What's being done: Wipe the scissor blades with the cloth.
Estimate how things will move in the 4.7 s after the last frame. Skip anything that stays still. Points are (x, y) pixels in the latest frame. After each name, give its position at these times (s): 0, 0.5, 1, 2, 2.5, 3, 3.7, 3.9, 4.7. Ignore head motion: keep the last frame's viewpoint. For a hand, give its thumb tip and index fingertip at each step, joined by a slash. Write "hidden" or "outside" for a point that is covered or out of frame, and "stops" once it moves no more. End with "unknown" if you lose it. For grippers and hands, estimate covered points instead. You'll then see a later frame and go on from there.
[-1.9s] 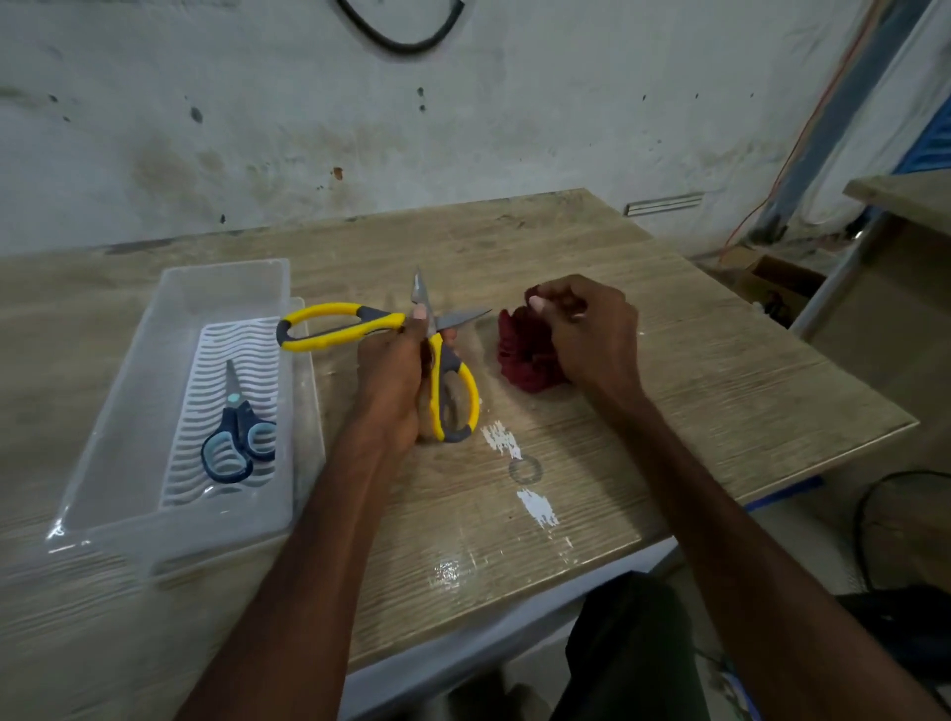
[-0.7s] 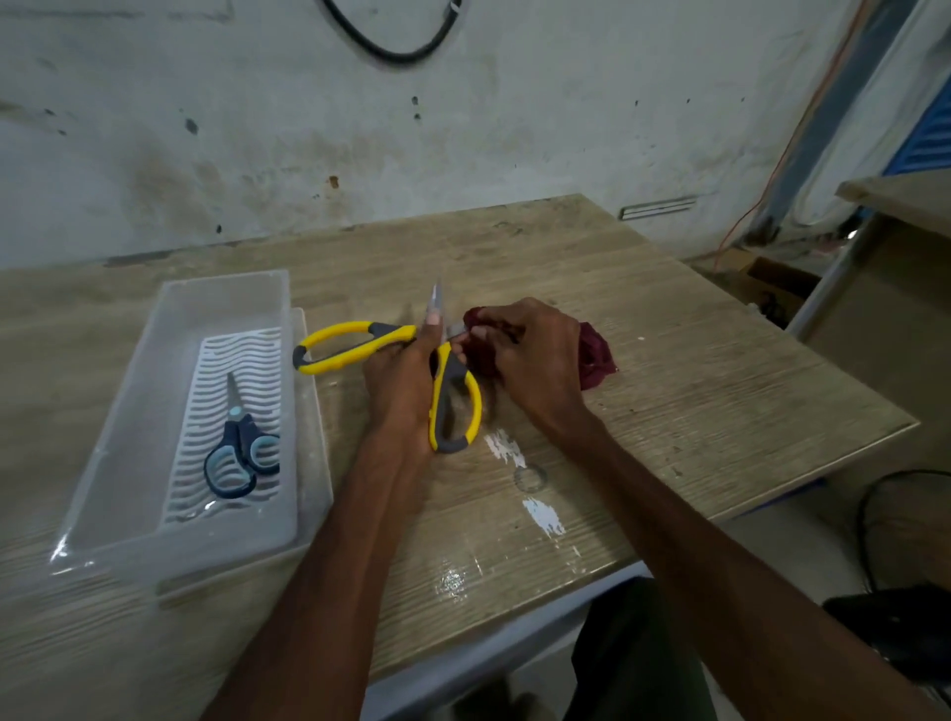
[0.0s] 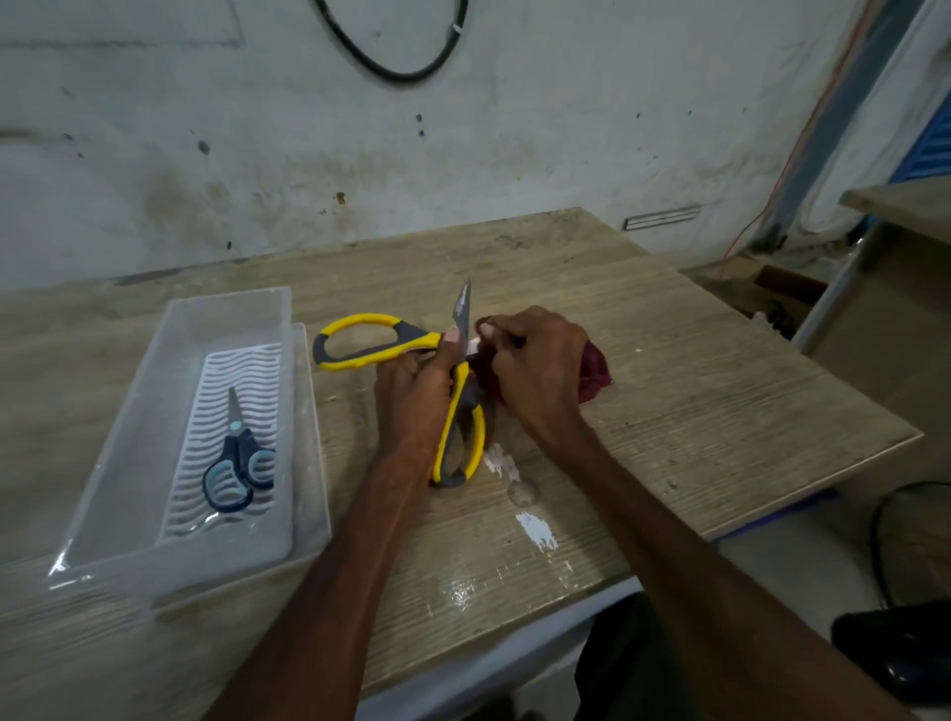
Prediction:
dark red cloth: (584, 367) (587, 369) (535, 366) (576, 366) (580, 366) (535, 363) (592, 363) (578, 365) (559, 357)
left hand: (456, 318)/(470, 360) (466, 324)/(470, 364) (456, 327)/(457, 370) (471, 332)/(462, 364) (464, 338)/(458, 369) (467, 332)/(456, 374) (457, 332)/(459, 362) (455, 332)/(457, 353) (454, 337)/(452, 354)
right hand: (495, 329)/(487, 335) (509, 331)/(503, 341) (554, 312)/(552, 302) (488, 342)/(490, 349) (486, 344)/(487, 354) (551, 310)/(546, 310) (503, 331)/(508, 340) (474, 353)/(482, 362) (575, 312)/(565, 316)

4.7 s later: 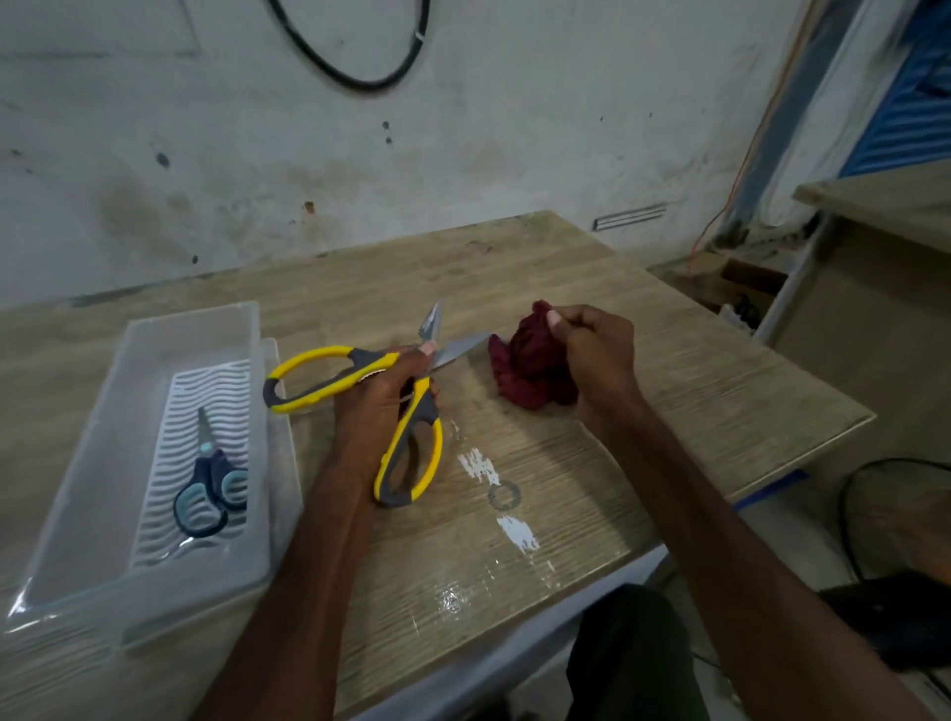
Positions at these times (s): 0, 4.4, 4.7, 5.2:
dark red cloth: (533, 360) (572, 367) stops
left hand: (428, 346)/(427, 362) (454, 376)/(455, 372) (455, 384)/(450, 374) (463, 384)/(462, 370)
right hand: (546, 315)/(537, 320) (457, 350)/(458, 354) (447, 366)/(444, 363) (443, 363)/(441, 354)

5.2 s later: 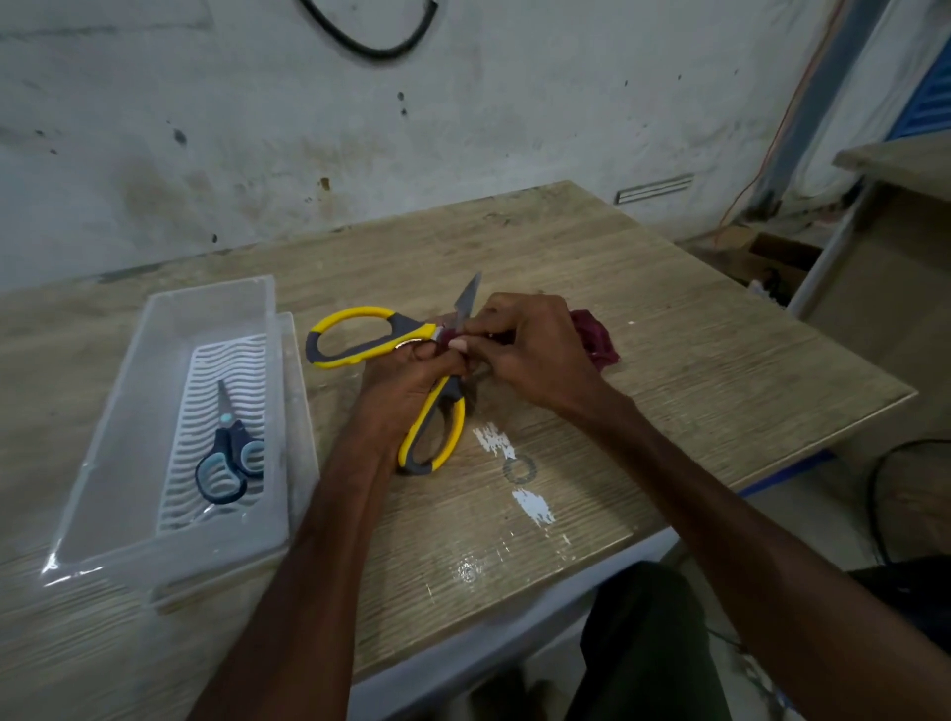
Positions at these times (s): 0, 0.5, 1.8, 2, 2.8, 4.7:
dark red cloth: (588, 339) (518, 356) (576, 339) (506, 356) (519, 362) (586, 343)
left hand: (478, 357)/(477, 344) (473, 348)/(472, 347) (430, 295)/(464, 334) (447, 302)/(467, 351) (466, 329)/(464, 357) (454, 335)/(463, 341)
right hand: (457, 336)/(455, 327) (507, 309)/(500, 300) (458, 358)/(456, 358) (494, 296)/(491, 299) (485, 285)/(483, 279) (466, 308)/(455, 309)

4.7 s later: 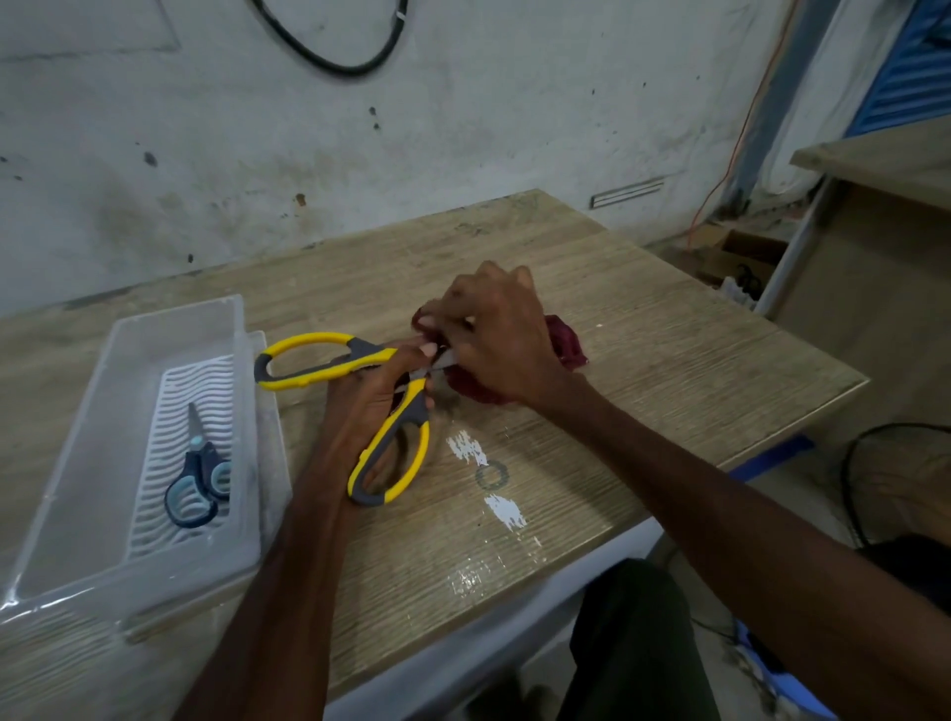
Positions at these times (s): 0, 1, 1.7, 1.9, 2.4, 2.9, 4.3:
yellow and grey scissors: (409, 372) (402, 362) (394, 365) (400, 362) (398, 363) (404, 365) (405, 350)
dark red cloth: (553, 348) (500, 351) (540, 347) (556, 346) (552, 344) (552, 344) (515, 353)
left hand: (424, 347)/(434, 352) (411, 327)/(422, 343) (410, 320)/(422, 336) (406, 320)/(421, 348) (401, 328)/(421, 344) (411, 326)/(429, 345) (413, 312)/(424, 322)
right hand: (434, 319)/(423, 321) (469, 265)/(467, 271) (433, 375)/(437, 356) (467, 340)/(466, 329) (444, 337)/(444, 335) (462, 338)/(470, 344) (518, 297)/(534, 278)

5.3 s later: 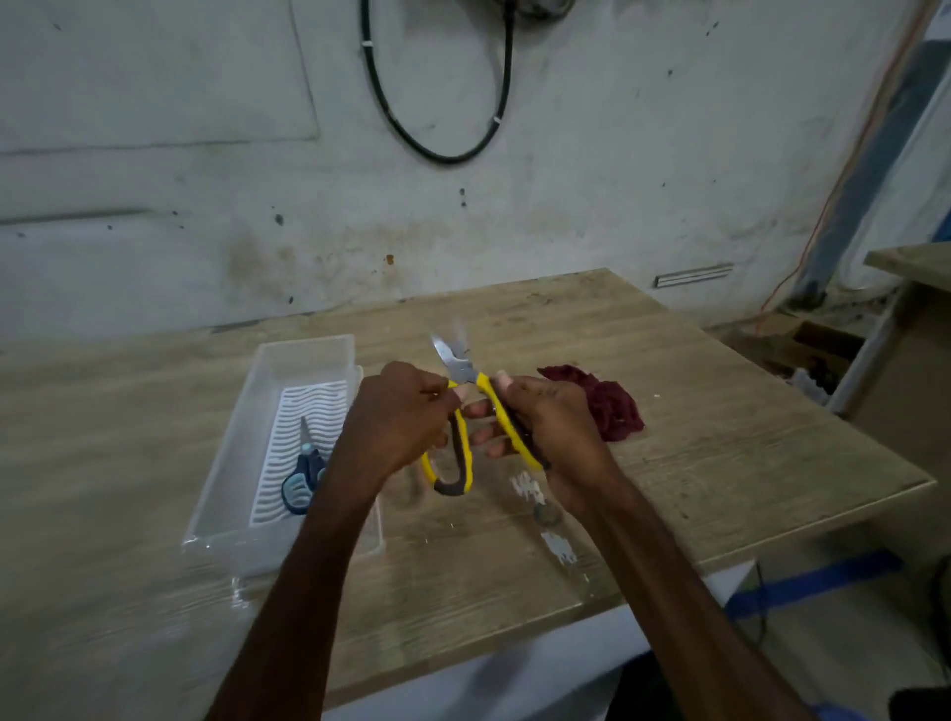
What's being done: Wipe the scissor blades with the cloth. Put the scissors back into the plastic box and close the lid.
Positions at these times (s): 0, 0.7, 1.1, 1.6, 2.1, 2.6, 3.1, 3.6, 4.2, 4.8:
yellow and grey scissors: (468, 392) (272, 433) (273, 470) (192, 502) (131, 550) stops
clear plastic box: (285, 446) (285, 446) (280, 461) (201, 480) (177, 525) (198, 508) (207, 497) stops
clear plastic lid: (370, 513) (370, 513) (370, 513) (301, 464) (211, 461) (197, 469) (192, 472) (231, 469) (208, 471) (193, 459)
left hand: (456, 387)/(449, 398) (252, 417)/(220, 457) (217, 444)/(205, 447) (143, 485)/(134, 501) (51, 443)/(116, 485) (97, 482)/(102, 465) (87, 491)/(86, 473) (178, 488)/(169, 460) (90, 472)/(96, 493) (130, 453)/(97, 460)
right hand: (502, 376)/(477, 395) (282, 393)/(289, 397) (267, 383)/(290, 393) (320, 469)/(339, 459) (30, 456)/(82, 440) (125, 491)/(214, 448) (168, 471)/(223, 453) (131, 398)/(189, 367) (168, 459)/(241, 406) (156, 450)/(245, 399)

